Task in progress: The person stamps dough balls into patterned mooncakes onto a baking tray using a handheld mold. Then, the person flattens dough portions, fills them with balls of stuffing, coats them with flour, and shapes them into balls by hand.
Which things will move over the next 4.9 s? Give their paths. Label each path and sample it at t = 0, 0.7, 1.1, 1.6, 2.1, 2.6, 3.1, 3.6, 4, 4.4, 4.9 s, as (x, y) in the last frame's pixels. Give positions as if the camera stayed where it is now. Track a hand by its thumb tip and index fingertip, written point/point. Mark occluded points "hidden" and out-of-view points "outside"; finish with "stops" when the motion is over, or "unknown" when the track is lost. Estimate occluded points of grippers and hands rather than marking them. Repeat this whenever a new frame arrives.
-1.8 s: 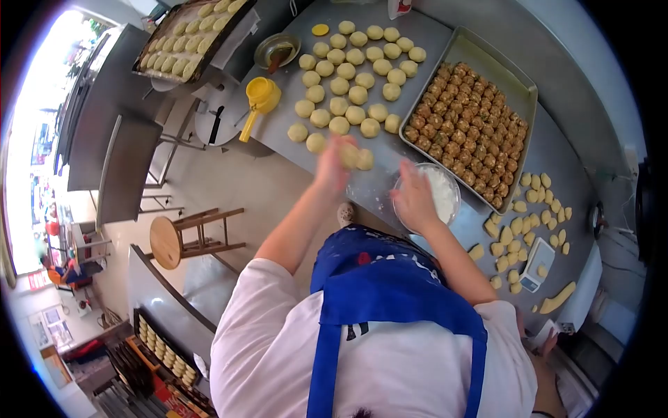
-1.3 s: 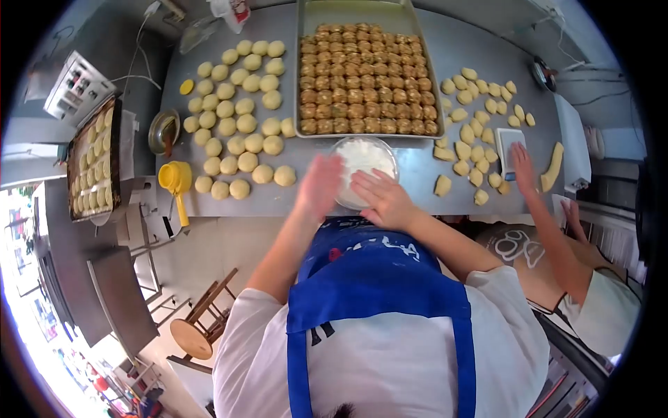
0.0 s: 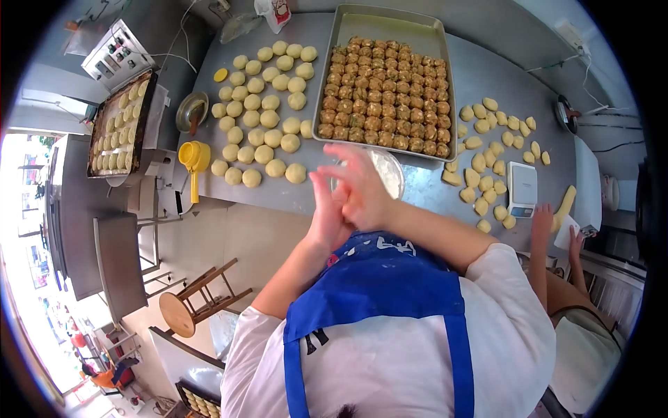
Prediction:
pale yellow dough portion: hidden (353, 190) (323, 138) (325, 134) (344, 132) (386, 169) (389, 151) (383, 156) (350, 165) (322, 172) hidden
brown stuffing ball: (356, 42) (356, 42) (356, 42) (348, 38) (352, 97) (393, 170) (392, 154) (383, 158) hidden hidden hidden
left hand: (308, 172)/(351, 158) (313, 153)/(356, 148) (274, 115)/(324, 94) (318, 120)/(323, 120) (337, 124)/(346, 123) (378, 153)/(391, 151) (373, 153)/(382, 137) (371, 154)/(382, 135) (370, 170)/(364, 145) (332, 171)/(324, 146) (323, 185)/(314, 158)
right hand: (333, 209)/(325, 171) (326, 151)/(321, 143) (327, 127)/(325, 113) (346, 38)/(358, 33) (351, 99)/(353, 83) (380, 187)/(380, 154) (386, 163)/(384, 139) (394, 147)/(381, 131) (360, 156)/(348, 157) (338, 150)/(315, 150) (314, 180)/(300, 185)

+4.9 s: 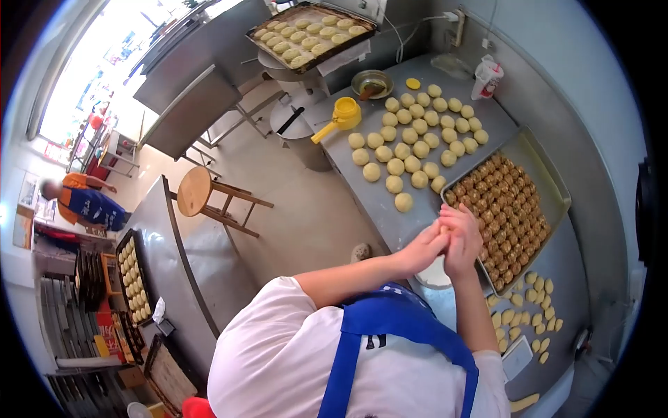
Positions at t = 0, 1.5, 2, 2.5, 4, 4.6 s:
pale yellow dough portion: (486, 308) (486, 308) (486, 308) (472, 296) (470, 217) (460, 222)
left hand: (450, 232)/(456, 211) (397, 200)/(388, 180) (446, 230)/(453, 246) (458, 257)/(464, 276) (470, 177)/(495, 198) (476, 202)/(475, 206)
right hand: (463, 226)/(447, 219) (431, 284)/(440, 269) (487, 311)/(493, 311) (481, 301)/(481, 303) (493, 213)/(499, 206) (519, 166)/(526, 168)

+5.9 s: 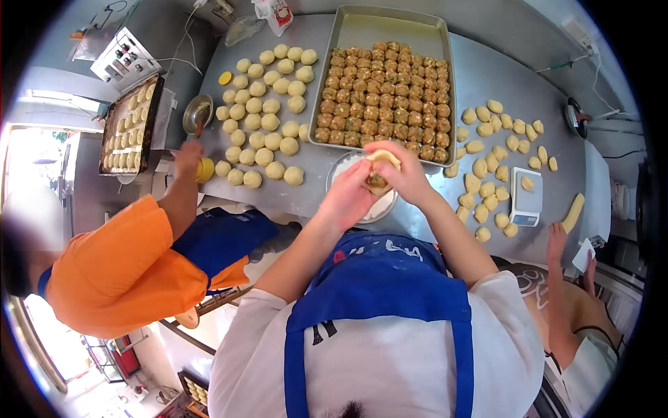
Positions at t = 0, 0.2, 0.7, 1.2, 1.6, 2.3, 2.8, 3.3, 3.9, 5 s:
pale yellow dough portion: (382, 167) (372, 153) (361, 146) (352, 156) (347, 159) (337, 165) (345, 171) (296, 182) (269, 188) (269, 193)
brown stuffing ball: (377, 181) (370, 156) (364, 147) hidden hidden hidden hidden hidden hidden hidden
pale yellow dough portion: (461, 214) (461, 214) (461, 214) (461, 214) (461, 214) (461, 214) (461, 214) (461, 214) (461, 214) (364, 195)
left hand: (366, 159)/(383, 154) (356, 150)/(372, 141) (356, 143)/(367, 127) (360, 156)/(364, 132) (349, 165)/(353, 140) (346, 172)/(340, 137) (350, 168)/(345, 139) (298, 162)/(324, 148) (270, 186)/(259, 184) (355, 169)/(379, 170)
right hand: (375, 168)/(369, 153) (376, 148)/(370, 136) (374, 141)/(366, 121) (364, 148)/(352, 145) (354, 152)/(339, 151) (360, 153)/(342, 154) (358, 161)/(338, 162) (315, 190)/(300, 174) (372, 223)/(366, 199) (370, 202)/(372, 191)

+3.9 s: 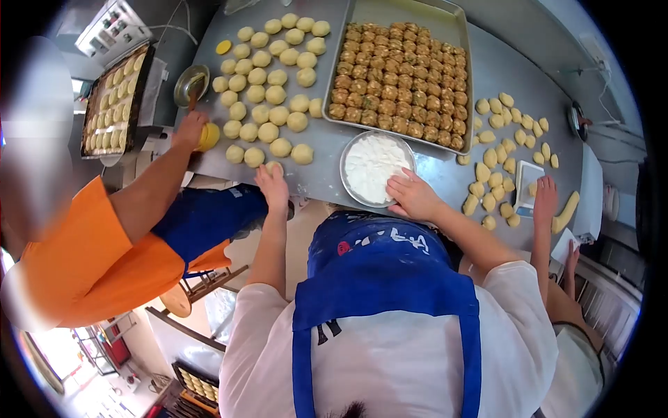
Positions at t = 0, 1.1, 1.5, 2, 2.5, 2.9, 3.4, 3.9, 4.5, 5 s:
pale yellow dough portion: (471, 205) (388, 180) (384, 175) (379, 169) (373, 162) (360, 118) (365, 138) (380, 134) (387, 147) (376, 135)
brown stuffing ball: hidden (398, 26) (398, 26) (398, 26) (398, 26) (398, 26) (394, 20) (392, 108) (389, 124) (385, 141)
left hand: (277, 165)/(263, 163) (383, 151)/(406, 154) (357, 144)/(397, 141) (357, 152)/(389, 142) (350, 105)/(391, 116) (349, 99)/(364, 98) (362, 114)/(367, 114) (376, 118)/(382, 116) (371, 148)/(382, 135) (355, 149)/(365, 133)
right hand: (391, 208)/(385, 183) (404, 189)/(407, 178) (365, 212)/(366, 152) (366, 166)/(356, 156) (361, 146)/(346, 128) (383, 48)/(386, 35) (391, 19)/(399, 15) (385, 112)/(380, 91) (381, 164)/(367, 135) (369, 145)/(355, 129)

